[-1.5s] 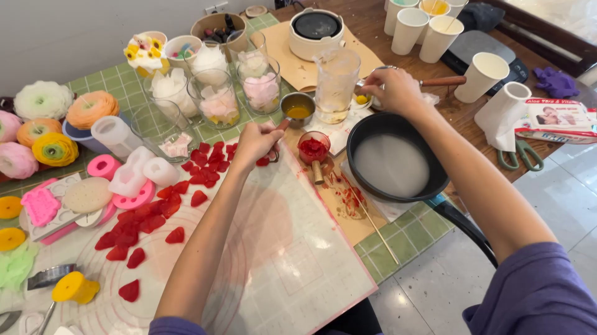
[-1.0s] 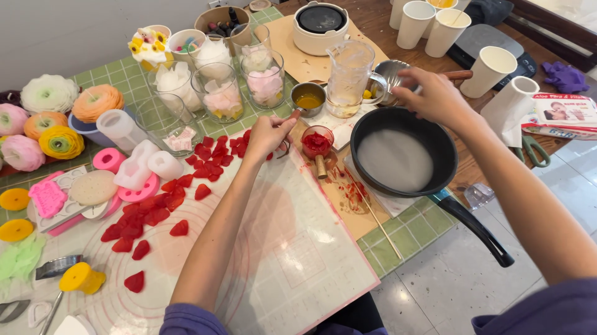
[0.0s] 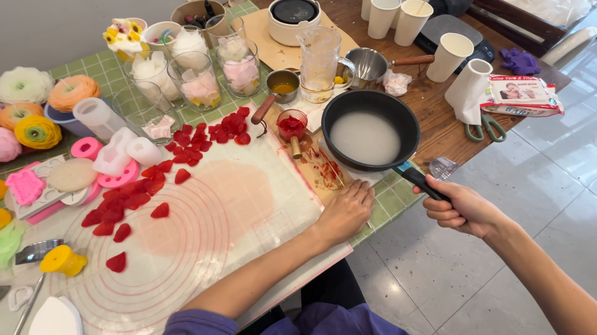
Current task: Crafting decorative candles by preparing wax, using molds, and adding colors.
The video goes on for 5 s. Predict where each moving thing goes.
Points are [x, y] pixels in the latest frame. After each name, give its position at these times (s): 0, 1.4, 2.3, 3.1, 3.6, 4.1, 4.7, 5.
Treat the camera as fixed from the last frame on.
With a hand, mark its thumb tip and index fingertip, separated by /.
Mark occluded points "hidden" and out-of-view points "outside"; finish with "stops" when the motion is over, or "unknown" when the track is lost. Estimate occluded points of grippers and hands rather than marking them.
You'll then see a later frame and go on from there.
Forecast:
black frying pan: [370, 129] [441, 3] outside outside stops
left hand: [371, 209]/[369, 189] [298, 112]/[303, 106] [238, 23]/[248, 26] outside outside outside [99, 168]/[116, 160] [122, 200]/[134, 191]
right hand: [431, 178]/[417, 193] [495, 64]/[490, 90] [332, 7]/[332, 23] [320, 39]/[323, 32] [326, 36]/[325, 38] outside [231, 102]/[226, 103] [196, 162]/[190, 163]

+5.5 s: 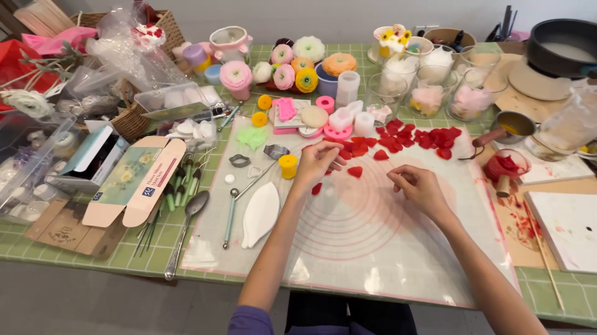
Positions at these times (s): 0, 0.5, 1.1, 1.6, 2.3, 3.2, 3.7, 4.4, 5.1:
large metal leaf cutter: [275, 151] [275, 151] [275, 151] [275, 151] [268, 150] [267, 167] stops
left hand: [336, 148]/[342, 147] [304, 137]/[309, 134] [316, 118]/[314, 98] [313, 113]/[306, 85] [269, 160]/[260, 156] [267, 142]/[251, 121] [233, 135]/[222, 114] [221, 154]/[216, 145] [265, 123]/[259, 112]
right hand: [391, 177]/[389, 179] [388, 185]/[383, 182] [381, 196]/[380, 191] [383, 199]/[380, 194] [383, 201]/[380, 196] [383, 202]/[381, 196] [383, 202]/[381, 197] [383, 200]/[383, 194] [377, 202]/[378, 197]

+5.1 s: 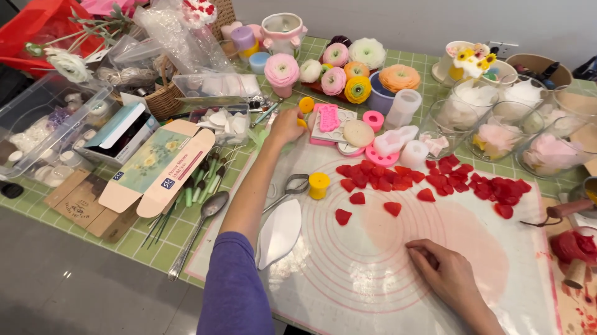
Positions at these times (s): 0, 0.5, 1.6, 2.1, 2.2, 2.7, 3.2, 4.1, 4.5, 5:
yellow wax half-sphere: [302, 123] [243, 63] [293, 115] [287, 114] [286, 114] [280, 114] [304, 206] [357, 249] [362, 241] [372, 254]
yellow wax half-sphere: [306, 104] [306, 104] [306, 104] [306, 104] [310, 105] [286, 106] [315, 196] [398, 239] [415, 238] [415, 250]
small metal wick holder: hidden hidden hidden hidden hidden hidden hidden [374, 250] [375, 250] [386, 265]
left hand: [304, 130]/[300, 117] [243, 55]/[245, 58] [296, 118]/[292, 109] [307, 119]/[316, 99] [303, 116]/[312, 98] [285, 107]/[281, 98] [306, 198]/[312, 181] [354, 242]/[365, 232] [354, 224]/[372, 222] [366, 240]/[381, 236]
right hand: [410, 253]/[412, 247] [411, 254]/[412, 246] [415, 252]/[417, 246] [414, 250]/[413, 242] [414, 249]/[412, 242] [412, 250]/[411, 242] [404, 261]/[406, 233] [395, 255]/[393, 236] [427, 245]/[393, 244] [427, 259]/[394, 253]

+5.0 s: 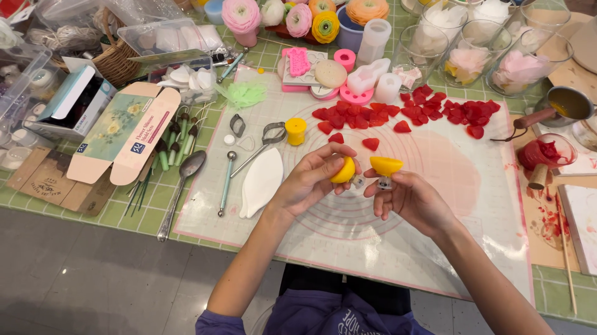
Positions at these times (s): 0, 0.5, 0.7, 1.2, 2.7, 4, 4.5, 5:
yellow wax half-sphere: [343, 170] [352, 165] [358, 165] [375, 159] [356, 132] [371, 148] [336, 153] [301, 144]
yellow wax half-sphere: [385, 166] [369, 181] [371, 181] [369, 183] [369, 183] [369, 183] [369, 183] [374, 186]
small metal wick holder: [358, 181] [372, 173] [377, 171] [390, 164] [412, 157] [400, 156] [416, 160] hidden
left hand: [337, 159]/[352, 155] [344, 156]/[356, 150] [350, 159]/[361, 150] [368, 145]/[385, 141] [355, 114]/[365, 125] [370, 163]/[389, 129] [344, 170]/[342, 146] [310, 155]/[303, 141]
right hand: [398, 173]/[368, 174] [378, 191]/[372, 173] [384, 193]/[376, 168] [387, 173]/[388, 155] [414, 165]/[412, 150] [398, 166]/[400, 156] [409, 166]/[404, 169] [369, 183]/[391, 180]

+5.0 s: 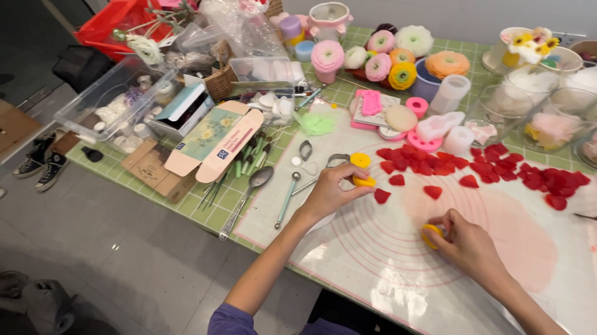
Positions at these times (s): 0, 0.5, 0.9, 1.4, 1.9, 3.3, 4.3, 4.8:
yellow wax half-sphere: [364, 181] [300, 178] [315, 209] [274, 167] [286, 156] [267, 148] stops
yellow wax half-sphere: [431, 236] [462, 222] [449, 211] [335, 159] [297, 142] [277, 138] stops
yellow spool-shaped cylinder: [360, 163] [360, 163] [360, 163] [360, 163] [360, 163] [354, 169] [310, 153] [310, 153]
left hand: [371, 192]/[365, 179] [307, 183]/[301, 170] [321, 218]/[316, 208] [281, 179]/[273, 150] [290, 162]/[285, 132] [351, 180]/[367, 159] [325, 151]/[331, 128] [370, 104]/[359, 94]
right hand: [426, 232]/[450, 234] [467, 218]/[485, 227] [455, 210]/[475, 216] [336, 155]/[348, 155] [296, 139]/[304, 133] [452, 236]/[457, 239] [446, 240]/[448, 244] [448, 244]/[450, 247]

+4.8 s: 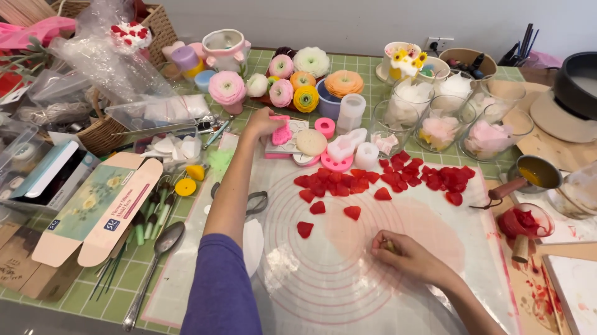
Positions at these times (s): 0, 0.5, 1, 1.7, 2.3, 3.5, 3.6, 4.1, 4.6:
small metal wick holder: [389, 246] [385, 246] [387, 248] [387, 248] [388, 247] [387, 246] [387, 245] [408, 219] [422, 222]
small round pink silicone mold: [325, 127] [325, 127] [303, 99] [250, 119] [250, 119] [250, 122] [248, 122] [266, 132] [266, 132]
left hand: [284, 123]/[272, 113] [320, 124]/[314, 113] [307, 102]/[298, 85] [246, 131]/[237, 127] [221, 124]/[223, 120] [257, 127]/[243, 114] [255, 125]/[240, 114] [301, 141]/[299, 127] [422, 231]/[431, 246]
right hand: [375, 253]/[376, 256] [370, 254]/[372, 255] [373, 255]/[374, 258] [373, 254]/[375, 258] [375, 254]/[376, 258] [375, 253]/[375, 256] [374, 253]/[374, 253] [417, 211]/[404, 214] [438, 219]/[420, 214]

